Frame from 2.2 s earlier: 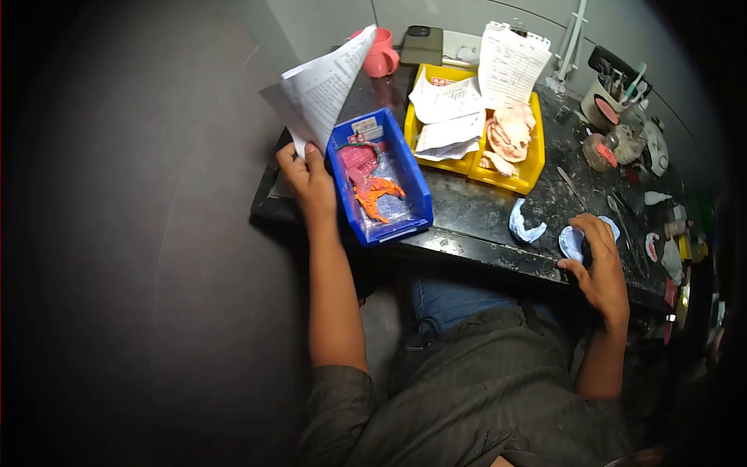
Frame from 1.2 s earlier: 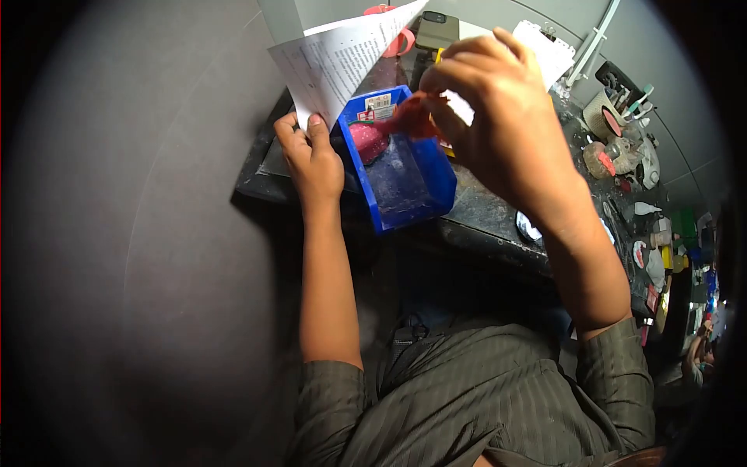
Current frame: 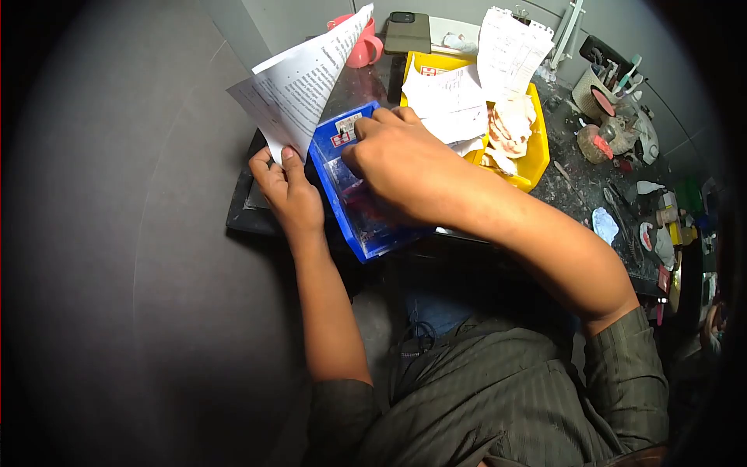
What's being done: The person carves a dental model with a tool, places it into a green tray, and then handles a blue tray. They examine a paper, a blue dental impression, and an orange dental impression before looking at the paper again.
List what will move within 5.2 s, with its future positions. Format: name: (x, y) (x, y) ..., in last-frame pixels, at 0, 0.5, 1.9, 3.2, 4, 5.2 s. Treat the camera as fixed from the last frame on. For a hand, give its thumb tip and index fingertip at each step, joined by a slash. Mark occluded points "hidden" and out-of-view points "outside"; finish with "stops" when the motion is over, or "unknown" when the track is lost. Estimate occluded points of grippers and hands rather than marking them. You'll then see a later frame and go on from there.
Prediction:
clipped white paper forms: (298, 91) (291, 91) (298, 89) (284, 90) (272, 82) (280, 77)
orange dental impression with pink handle: (368, 208) (368, 208) (436, 179) (604, 233) (633, 276) (622, 284)
pink dental impression: (347, 121) (373, 41) (352, 157) stops
left hand: (284, 148)/(281, 147) (284, 147)/(280, 146) (284, 149)/(279, 147) (280, 148)/(271, 145) (299, 145)/(293, 143) (306, 141)/(306, 140)
right hand: (363, 177)/(365, 162) (391, 71)/(416, 48) (454, 128)/(426, 152) (623, 215)/(588, 201) (645, 270)/(628, 243) (639, 272)/(619, 252)

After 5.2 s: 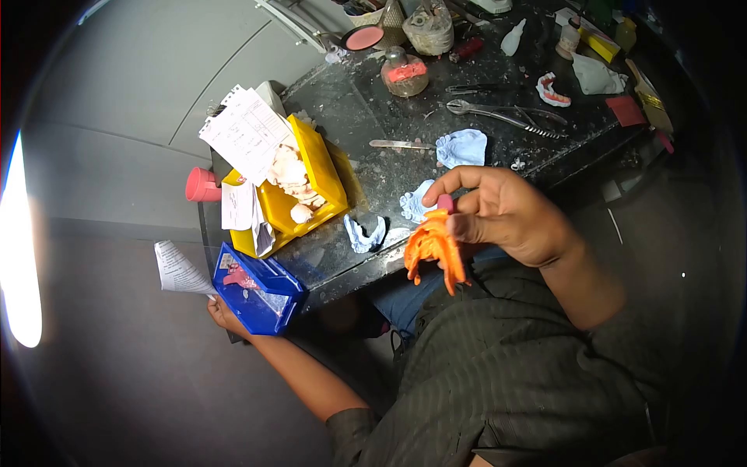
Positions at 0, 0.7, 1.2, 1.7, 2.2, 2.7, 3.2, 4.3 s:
orange dental impression with pink handle: (435, 248) (507, 155) (491, 160) (476, 175) (478, 187) (474, 204) (475, 199) (464, 198)
right hand: (447, 218)/(430, 202) (529, 124)/(499, 117) (513, 131)/(486, 124) (497, 144)/(472, 137) (499, 159)/(471, 142) (498, 180)/(465, 152) (495, 164)/(466, 160) (483, 162)/(473, 171)

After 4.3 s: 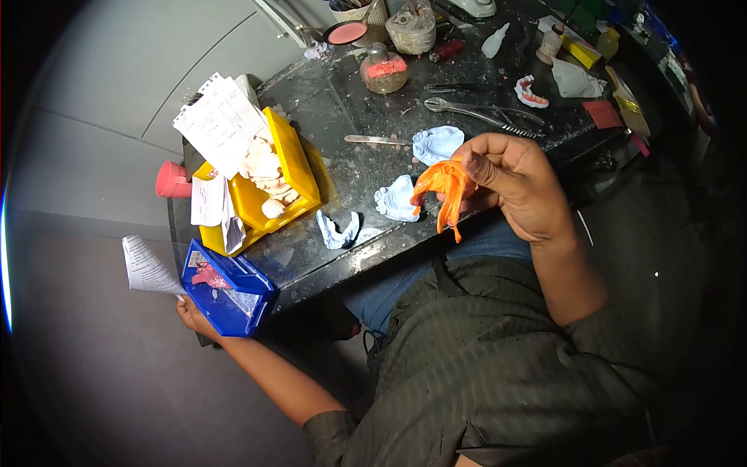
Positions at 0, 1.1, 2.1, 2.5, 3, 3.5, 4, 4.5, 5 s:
orange dental impression with pink handle: (445, 190) (440, 204) (421, 212) (433, 202) (445, 200) (446, 225) (447, 232) (441, 247) (410, 242)
right hand: (465, 153)/(453, 164) (463, 169)/(437, 166) (459, 202)/(427, 172) (468, 179)/(422, 171) (478, 173)/(420, 168) (482, 194)/(415, 172) (471, 200)/(412, 186) (429, 204)/(394, 218) (359, 246)/(350, 232)

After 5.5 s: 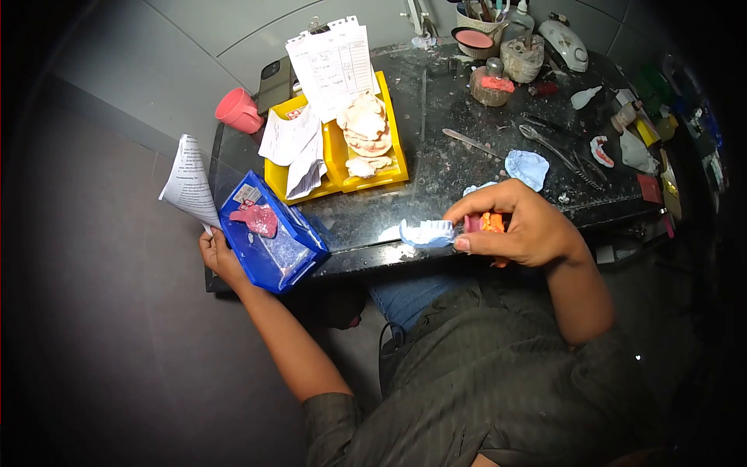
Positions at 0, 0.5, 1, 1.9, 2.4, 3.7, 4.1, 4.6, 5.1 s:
clipped white paper forms: (188, 184) (189, 184) (189, 184) (190, 185) (198, 186) (212, 206) (224, 200) (219, 184) (218, 195)
orange dental impression with pink handle: (490, 225) (524, 240) (527, 243) (461, 237) (441, 254) (429, 261) (452, 256) (468, 257) (477, 254)
light blue horseshoe-shaped dental cast: (427, 235) (456, 254) (457, 256) (428, 216) (428, 209) stops
left hand: (213, 226)/(217, 226) (212, 227)/(216, 226) (213, 226)/(215, 226) (214, 226)/(217, 225) (203, 234)/(207, 235) (217, 246)/(210, 229) (251, 235)/(176, 175) (238, 214)/(193, 164) (154, 182)/(152, 185)
right hand: (464, 250)/(451, 229) (499, 268)/(480, 243) (502, 268)/(483, 245) (449, 238)/(445, 222) (432, 265)/(421, 243) (418, 271)/(411, 252) (437, 267)/(429, 248) (450, 268)/(443, 248) (460, 265)/(452, 244)

